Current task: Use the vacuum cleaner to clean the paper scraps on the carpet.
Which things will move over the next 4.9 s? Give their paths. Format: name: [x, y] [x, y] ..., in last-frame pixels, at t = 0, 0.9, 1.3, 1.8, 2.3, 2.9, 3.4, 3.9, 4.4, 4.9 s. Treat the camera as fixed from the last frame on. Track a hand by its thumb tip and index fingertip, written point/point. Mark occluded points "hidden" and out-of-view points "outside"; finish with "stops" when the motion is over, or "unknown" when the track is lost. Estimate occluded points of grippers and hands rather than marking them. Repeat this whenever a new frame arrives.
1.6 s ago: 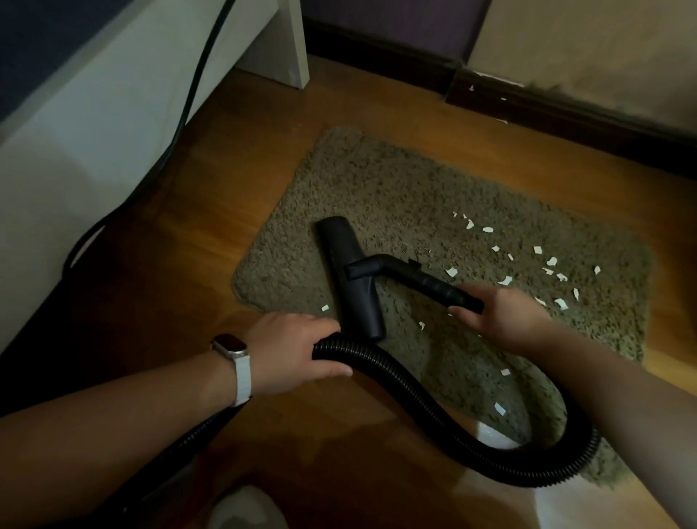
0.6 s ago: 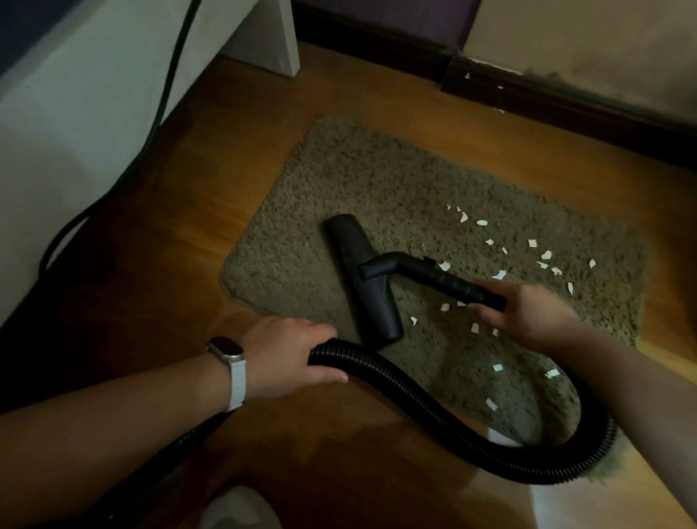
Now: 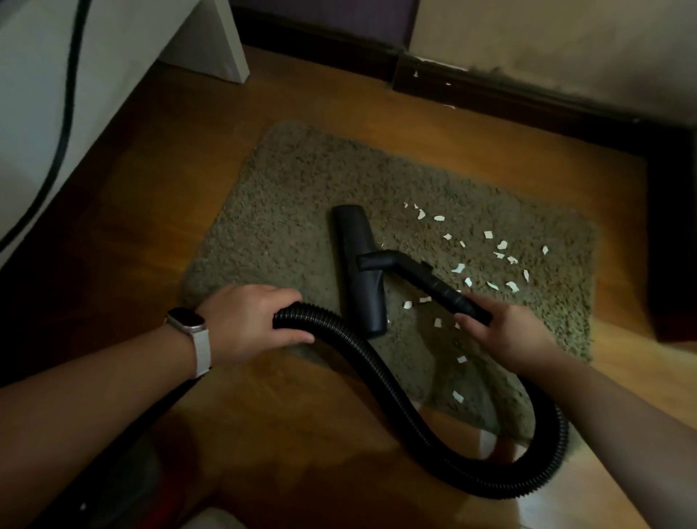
vacuum cleaner with black hose and floor nozzle: [362, 267] [439, 254] [443, 230] [485, 249] [479, 249] [502, 232] [431, 223] [467, 224] [406, 215] [428, 217]
left hand: [314, 332]/[305, 301] [382, 306]/[360, 290] [404, 314]/[364, 298] [408, 331]/[364, 329] [403, 328]/[361, 321] [401, 323]/[356, 312] [394, 321]/[351, 308] [397, 316]/[352, 306] [391, 315]/[350, 302] [392, 310]/[351, 299]
right hand: [456, 316]/[457, 296] [519, 322]/[519, 309] [521, 294]/[519, 283] [560, 317]/[559, 300] [549, 318]/[554, 311] [565, 306]/[567, 305] [506, 274]/[509, 274] [540, 283]/[543, 280] [483, 258]/[484, 254] [510, 262]/[510, 257]

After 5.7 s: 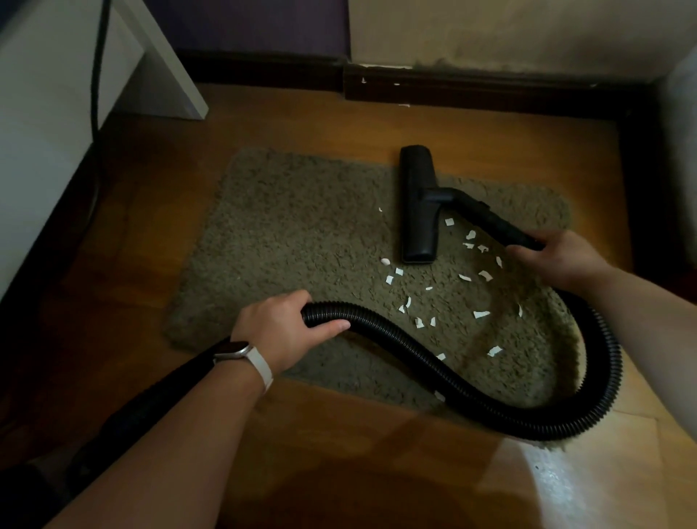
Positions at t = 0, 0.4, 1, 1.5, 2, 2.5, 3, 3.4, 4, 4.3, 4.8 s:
vacuum cleaner with black hose and floor nozzle: [419, 201] [352, 220] [419, 217] [379, 269] [383, 281] [393, 302] [435, 321] [460, 309] [395, 309] [373, 313] [424, 284]
left hand: [346, 318]/[310, 313] [346, 322]/[312, 314] [352, 319]/[315, 311] [367, 354]/[330, 340] [363, 384]/[329, 360] [373, 396]/[343, 358] [380, 393]/[335, 382] [388, 388]/[344, 361] [386, 400]/[344, 369] [383, 407]/[343, 367] [381, 397]/[340, 366]
right hand: [508, 247]/[513, 239] [438, 251]/[440, 245] [521, 263]/[521, 249] [483, 298]/[482, 287] [487, 303]/[487, 287] [516, 317]/[517, 305] [557, 341]/[547, 314] [577, 334]/[569, 311] [503, 319]/[502, 301] [478, 313]/[478, 295] [536, 297]/[531, 275]

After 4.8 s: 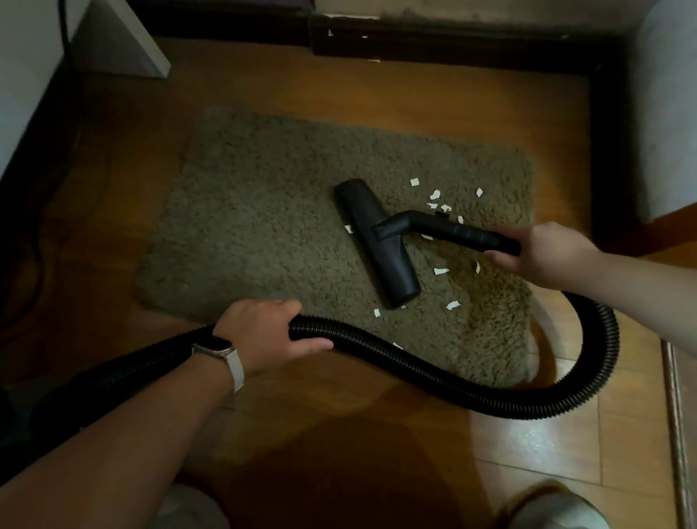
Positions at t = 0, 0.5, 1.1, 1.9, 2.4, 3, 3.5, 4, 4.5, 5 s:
vacuum cleaner with black hose and floor nozzle: [378, 239] [362, 223] [346, 249] [383, 327] [429, 279] [417, 294] [432, 260] [410, 299] [390, 294] [478, 256]
left hand: [327, 342]/[298, 319] [325, 347]/[299, 320] [325, 347]/[299, 322] [345, 372]/[313, 342] [347, 358]/[312, 334] [352, 349]/[317, 325] [351, 343]/[317, 323] [358, 346]/[323, 321] [356, 356]/[328, 323] [379, 345]/[350, 317]
right hand: [487, 250]/[485, 230] [468, 236]/[470, 225] [456, 246]/[451, 229] [497, 310]/[480, 282] [554, 287]/[543, 262] [539, 298]/[529, 271] [562, 277]/[555, 250] [533, 299]/[521, 271] [519, 292]/[504, 263] [615, 292]/[607, 272]

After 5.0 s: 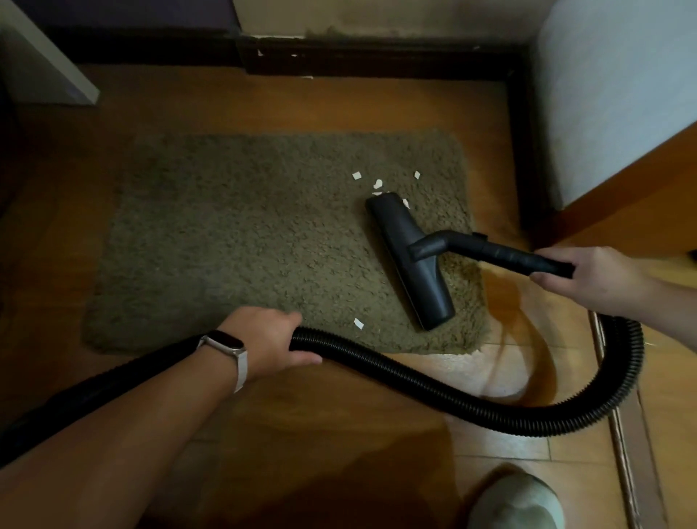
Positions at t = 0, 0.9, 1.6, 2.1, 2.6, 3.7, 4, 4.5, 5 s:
vacuum cleaner with black hose and floor nozzle: [412, 256] [351, 299] [399, 242] [446, 241] [370, 250] [383, 284] [419, 265] [434, 211] [398, 202]
left hand: [324, 354]/[295, 329] [318, 375]/[297, 342] [326, 347]/[303, 325] [364, 356]/[342, 334] [359, 359]/[339, 334] [357, 362]/[338, 336] [358, 357]/[338, 334] [354, 321]/[332, 305] [349, 319]/[330, 298]
right hand: [536, 277]/[529, 259] [464, 285]/[453, 261] [521, 261]/[516, 244] [560, 276]/[555, 267] [477, 264]/[475, 250] [501, 284]/[495, 272] [542, 278]/[534, 261] [539, 242]/[539, 239] [495, 233]/[500, 235]

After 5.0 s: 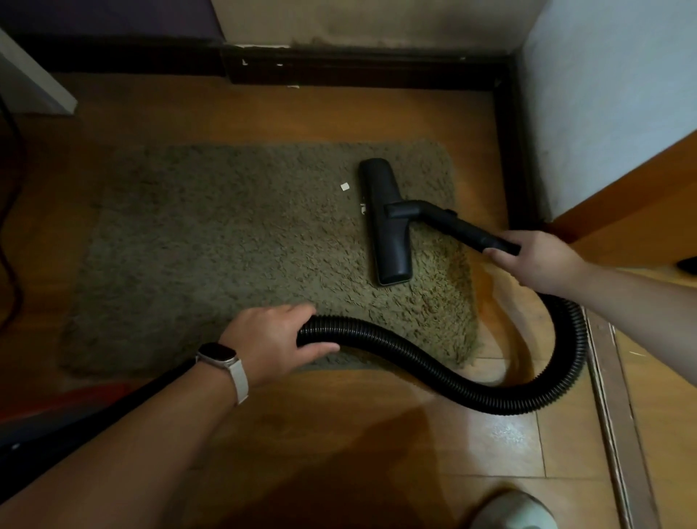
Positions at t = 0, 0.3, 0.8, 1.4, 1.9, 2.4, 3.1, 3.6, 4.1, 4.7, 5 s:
vacuum cleaner with black hose and floor nozzle: [387, 217] [344, 223] [379, 207] [325, 228] [323, 208] [295, 221] [256, 216] [259, 203] [318, 185] [272, 237] [356, 212]
left hand: [338, 340]/[319, 317] [327, 349]/[309, 324] [324, 344]/[306, 323] [319, 357]/[302, 332] [319, 362]/[303, 337] [310, 367]/[295, 344] [296, 362]/[280, 342] [274, 349]/[258, 334] [284, 340]/[263, 320] [285, 344]/[268, 324] [317, 342]/[297, 322]
right hand: [485, 247]/[490, 248] [445, 243]/[450, 242] [483, 233]/[485, 231] [430, 236]/[427, 221] [423, 218]/[427, 214] [396, 220]/[401, 216] [357, 210]/[364, 203] [355, 194]/[357, 184] [417, 198]/[422, 194] [375, 226]/[376, 215] [461, 231]/[463, 227]

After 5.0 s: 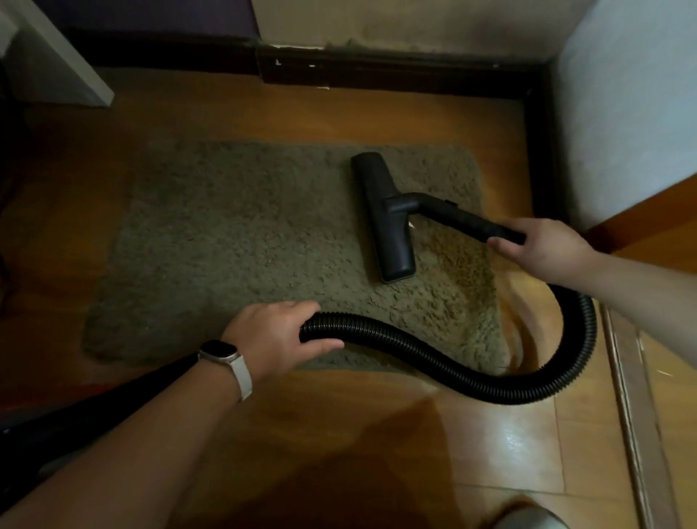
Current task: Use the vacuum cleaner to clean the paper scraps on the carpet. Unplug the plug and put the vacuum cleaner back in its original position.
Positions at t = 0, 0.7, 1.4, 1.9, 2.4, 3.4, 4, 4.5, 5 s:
vacuum cleaner with black hose and floor nozzle: [384, 213] [378, 223] [433, 222] [465, 237] [349, 290] [229, 369] [228, 374] [234, 391] [234, 391]
left hand: [343, 340]/[321, 319] [373, 352]/[352, 326] [370, 348]/[350, 327] [371, 354]/[350, 331] [372, 365]/[352, 338] [300, 422]/[279, 396] [295, 428]/[275, 404] outside/[17, 342] outside
right hand: [490, 237]/[491, 234] [475, 246]/[480, 244] [536, 262]/[537, 261] [566, 297]/[569, 306] [465, 299]/[460, 277] [333, 331]/[327, 320] [311, 326]/[300, 303] [139, 368]/[119, 311] outside

